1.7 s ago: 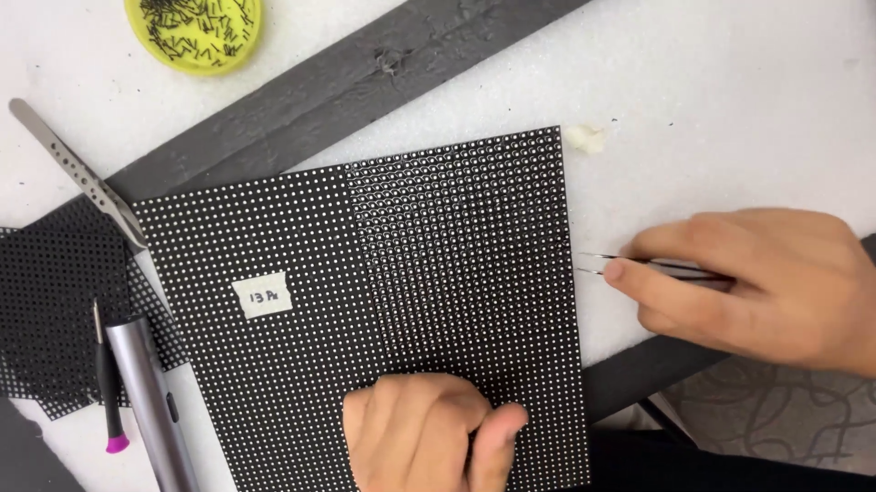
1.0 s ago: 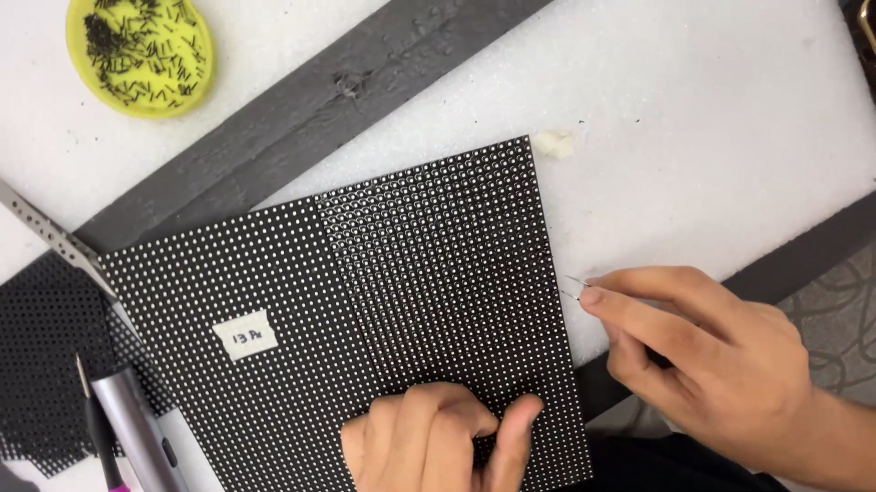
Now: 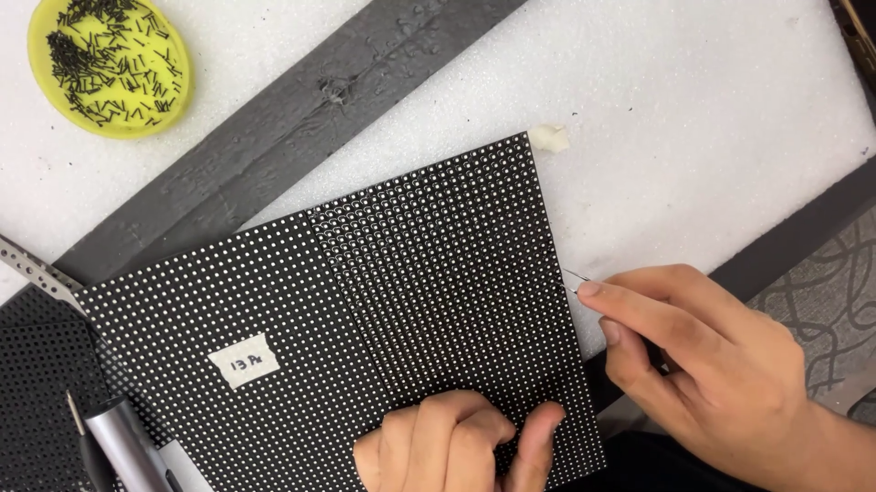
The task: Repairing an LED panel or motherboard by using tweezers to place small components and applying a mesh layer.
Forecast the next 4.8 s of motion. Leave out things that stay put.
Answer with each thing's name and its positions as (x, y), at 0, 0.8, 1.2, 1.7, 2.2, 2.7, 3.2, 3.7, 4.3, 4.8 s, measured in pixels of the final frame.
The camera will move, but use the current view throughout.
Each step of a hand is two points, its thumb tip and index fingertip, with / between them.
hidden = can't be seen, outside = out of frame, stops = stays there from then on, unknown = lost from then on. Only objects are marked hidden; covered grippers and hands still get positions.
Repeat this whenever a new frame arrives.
black curved tweezers: (650, 335) (640, 331) (640, 335) (649, 322) (646, 327) (643, 327) (656, 337) (661, 334) (661, 329) (698, 308)
left hand: (554, 398)/(502, 426) (545, 411)/(498, 442) (542, 417)/(493, 445) (549, 410)/(496, 440) (553, 411)/(497, 441) (552, 425)/(496, 444) (554, 430)/(502, 467) (566, 419)/(506, 454) (568, 408)/(507, 445) (573, 406)/(510, 440)
right hand: (615, 315)/(591, 289) (626, 319)/(571, 288) (621, 336)/(568, 288) (644, 325)/(592, 295) (633, 348)/(578, 293) (632, 356)/(575, 299) (635, 346)/(589, 304) (646, 346)/(599, 300) (662, 312)/(615, 296) (723, 330)/(684, 302)

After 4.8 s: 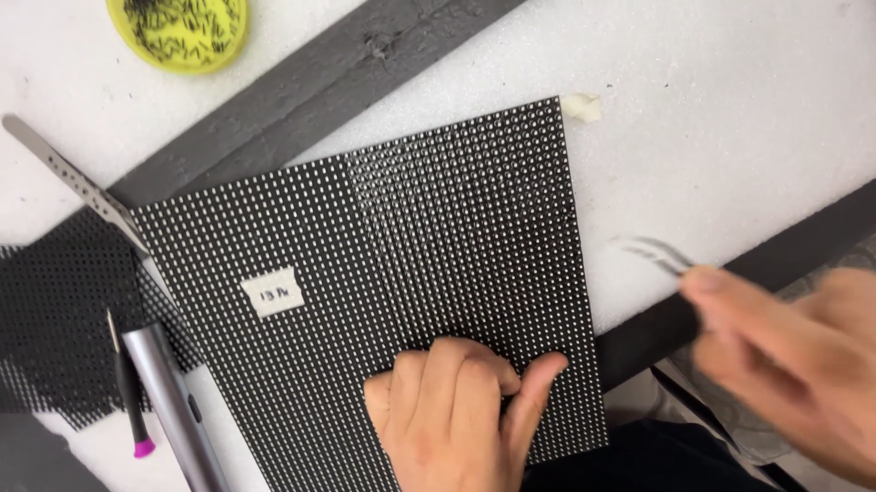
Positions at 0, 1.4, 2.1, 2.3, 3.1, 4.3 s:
black curved tweezers: (701, 283) (740, 106) (733, 89) stops
left hand: (566, 355)/(502, 384) (611, 323)/(543, 366) (615, 328)/(547, 376) (612, 327)/(548, 374) (610, 344)/(544, 379) (590, 471)/outside
right hand: (723, 302)/(685, 266) (752, 90)/(755, 79) (702, 157)/(681, 144) (679, 231)/(677, 193) (699, 279)/(721, 235) (643, 358)/(671, 267)

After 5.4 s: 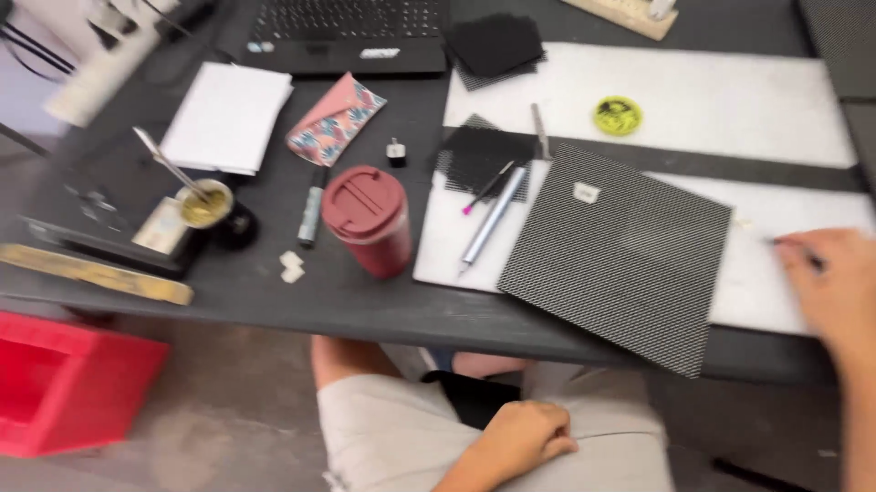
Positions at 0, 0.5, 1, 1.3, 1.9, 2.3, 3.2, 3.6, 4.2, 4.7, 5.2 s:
black curved tweezers: (810, 257) (793, 166) (789, 196) (789, 196) (789, 196) (789, 196) hidden hidden hidden hidden hidden
black square mesh sheet: (480, 156) (480, 156) (480, 156) (491, 160) (498, 107) (595, 165) (574, 358) (563, 401) (557, 408) (560, 436) (560, 448)
left hand: (577, 449)/(561, 438) (519, 422)/(508, 423) (496, 421)/(485, 423) (479, 425)/(469, 428) (472, 429)/(463, 433) (488, 415)/(486, 417) (535, 385)/(528, 384) (536, 371)/(538, 368) (530, 384)/(532, 384) (550, 408)/(547, 399) (535, 426)/(526, 403)
right hand: (786, 247)/(786, 241) (762, 160)/(778, 145) (484, 162)/(478, 116) (480, 180)/(466, 128) (503, 98)/(516, 74) (613, 199)/(641, 193) (631, 379)/(626, 353) (610, 415)/(604, 392) (590, 412)/(591, 400) (577, 408)/(587, 397) (561, 421)/(562, 421)

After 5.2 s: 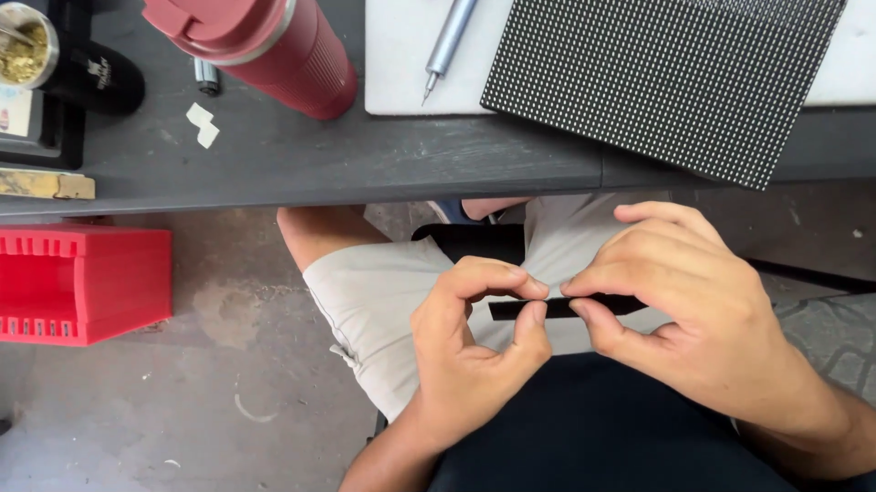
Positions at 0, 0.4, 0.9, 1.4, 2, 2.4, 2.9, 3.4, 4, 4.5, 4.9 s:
black square mesh sheet: (572, 306) (575, 312) (578, 316) (576, 318) (572, 319) (573, 320) (577, 325) (575, 324) (577, 330) stops
left hand: (535, 303)/(519, 280) (538, 308)/(501, 269) (540, 313)/(498, 271) (536, 321)/(499, 277) (535, 321)/(503, 278) (535, 320)/(509, 276) (539, 317)/(507, 269) (539, 316)/(515, 281) (535, 328)/(510, 290) (539, 330)/(515, 291) (540, 336)/(519, 291)
right hand: (572, 293)/(574, 295) (565, 297)/(572, 296) (566, 299)/(574, 299) (566, 302)/(571, 304) (562, 307)/(560, 310) (561, 307)/(559, 310) (567, 307)/(565, 308) (567, 305)/(565, 301) (570, 317)/(566, 319) (568, 322)/(563, 327) (564, 323)/(560, 324)

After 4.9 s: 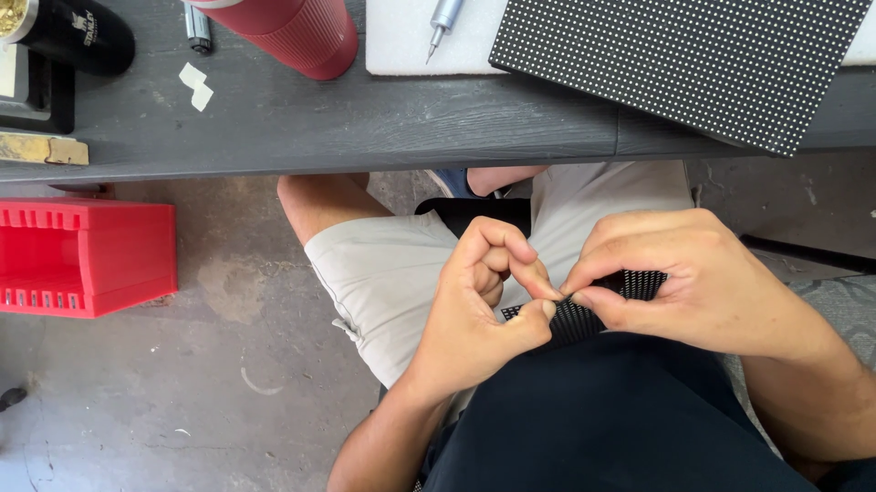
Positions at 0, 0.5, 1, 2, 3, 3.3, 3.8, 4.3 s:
black square mesh sheet: (583, 306) (584, 304) (594, 297) (597, 289) (589, 247) (582, 243) (577, 229) (592, 229)
left hand: (546, 309)/(525, 262) (548, 304)/(527, 261) (559, 297)/(534, 249) (564, 295)/(548, 233) (477, 268)/(471, 298) (477, 259)/(464, 284) (479, 264)/(484, 284) (480, 261)/(499, 300)
right hand: (572, 296)/(568, 297) (573, 291)/(566, 296) (585, 279)/(579, 278) (600, 250)/(595, 241) (688, 210)/(693, 258) (691, 205)/(694, 255) (688, 209)/(685, 249) (678, 225)/(695, 263)

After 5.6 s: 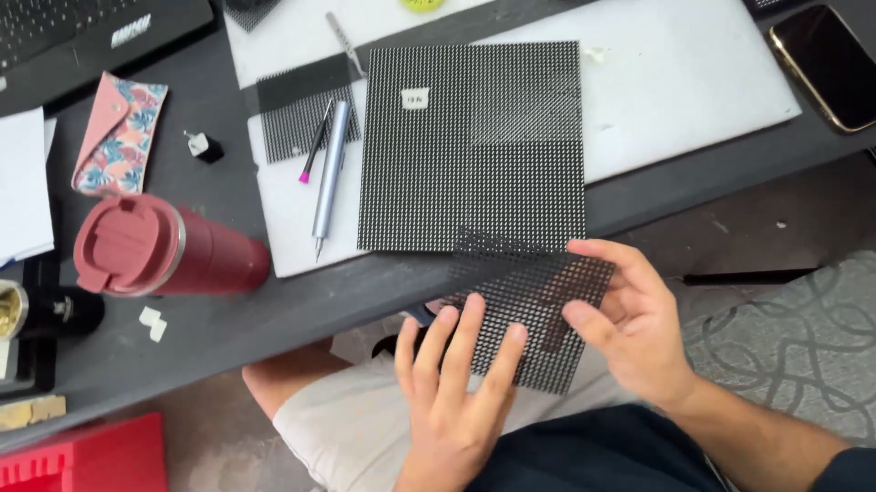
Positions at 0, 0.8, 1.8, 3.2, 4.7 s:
black square mesh sheet: (527, 309) (631, 217) outside (631, 149) (519, 54)
square LED panel: (474, 146) (477, 148) (312, 70) (494, 147) (481, 93)
left hand: (510, 372)/(517, 333) (505, 250)/(493, 185) (316, 219)/(281, 175) (482, 217)/(519, 178) (473, 68)/(461, 31)
right hand: (569, 307)/(573, 248) (664, 202)/(622, 182) outside (686, 129)/(704, 97) (551, 48)/(553, 11)

